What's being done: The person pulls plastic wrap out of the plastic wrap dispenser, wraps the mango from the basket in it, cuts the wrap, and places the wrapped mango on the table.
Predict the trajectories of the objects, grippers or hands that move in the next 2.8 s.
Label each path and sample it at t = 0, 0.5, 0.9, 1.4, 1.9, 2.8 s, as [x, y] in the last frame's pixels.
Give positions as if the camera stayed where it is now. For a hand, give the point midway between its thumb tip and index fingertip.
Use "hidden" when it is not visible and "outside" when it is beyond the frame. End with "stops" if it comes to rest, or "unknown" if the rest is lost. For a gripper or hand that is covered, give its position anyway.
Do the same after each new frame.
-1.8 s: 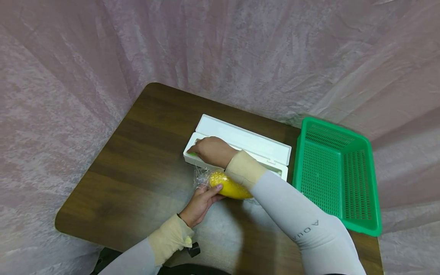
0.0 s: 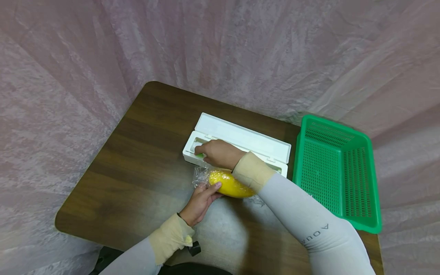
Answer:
right hand: [198, 158] [200, 161] [200, 161] [201, 158] [203, 159] [208, 161]

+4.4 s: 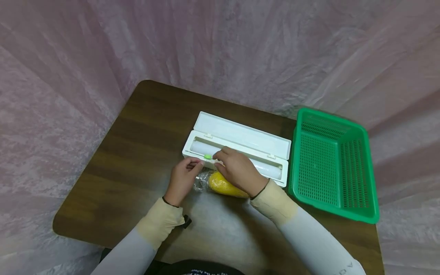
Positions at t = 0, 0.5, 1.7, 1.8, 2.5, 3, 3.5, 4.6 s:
right hand: [212, 163] [204, 156] [207, 158] [207, 158] [207, 158] [207, 158] [208, 158] [211, 159]

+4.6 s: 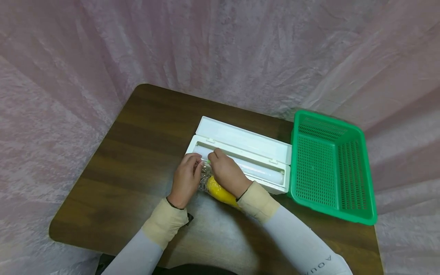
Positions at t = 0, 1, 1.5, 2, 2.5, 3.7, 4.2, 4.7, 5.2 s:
clear plastic wrap sheet: [217, 186] [230, 185] stops
right hand: [208, 162] [214, 161] [223, 163] [230, 165] [239, 166] [259, 170] [267, 171] [276, 175] [281, 175]

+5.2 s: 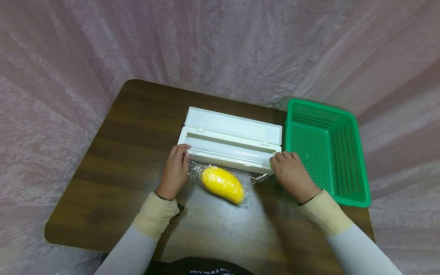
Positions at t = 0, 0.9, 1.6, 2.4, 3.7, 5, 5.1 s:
clear plastic wrap sheet: [225, 179] [225, 179] [221, 178] [216, 180] [218, 187] stops
left hand: [187, 156] [190, 157] [184, 161] [175, 164] [176, 181] [180, 188] [179, 187]
right hand: [276, 165] [268, 164] [224, 191] [252, 172] [256, 188] [248, 194] [251, 193]

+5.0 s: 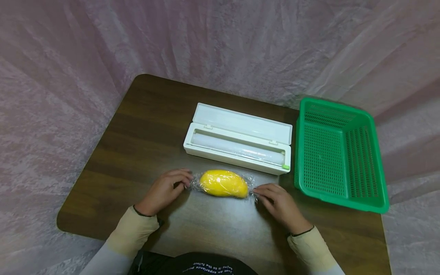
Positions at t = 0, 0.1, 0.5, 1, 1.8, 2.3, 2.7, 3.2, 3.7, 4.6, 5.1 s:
left hand: [186, 185] [185, 183] [178, 175] [217, 176] [211, 182] [209, 179] [214, 192] [223, 187] [221, 184] [228, 178] [226, 179]
right hand: [254, 194] [257, 193] [266, 186] [229, 178] [234, 187] [236, 190] [236, 193] [228, 191] [240, 180] [249, 168] [240, 177]

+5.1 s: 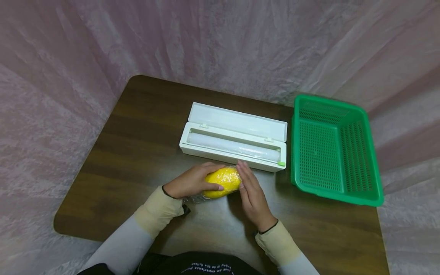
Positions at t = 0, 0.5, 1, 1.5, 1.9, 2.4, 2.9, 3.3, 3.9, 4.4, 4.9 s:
yellow mango: [221, 183] [218, 183] [215, 184] [219, 181] [216, 182] [218, 184] [220, 184] [222, 183] [220, 183] [220, 181] [225, 171]
clear plastic wrap sheet: [221, 183] [218, 183] [215, 184] [213, 179] [212, 180] [218, 184] [220, 184] [222, 183] [220, 183] [220, 181] [225, 171]
left hand: [222, 177] [223, 178] [216, 167] [179, 161] [198, 170] [210, 169] [215, 173] [215, 174] [218, 177] [216, 177] [218, 169]
right hand: [236, 174] [226, 183] [215, 183] [216, 181] [213, 182] [214, 181] [218, 180] [226, 177] [220, 182] [220, 180] [225, 172]

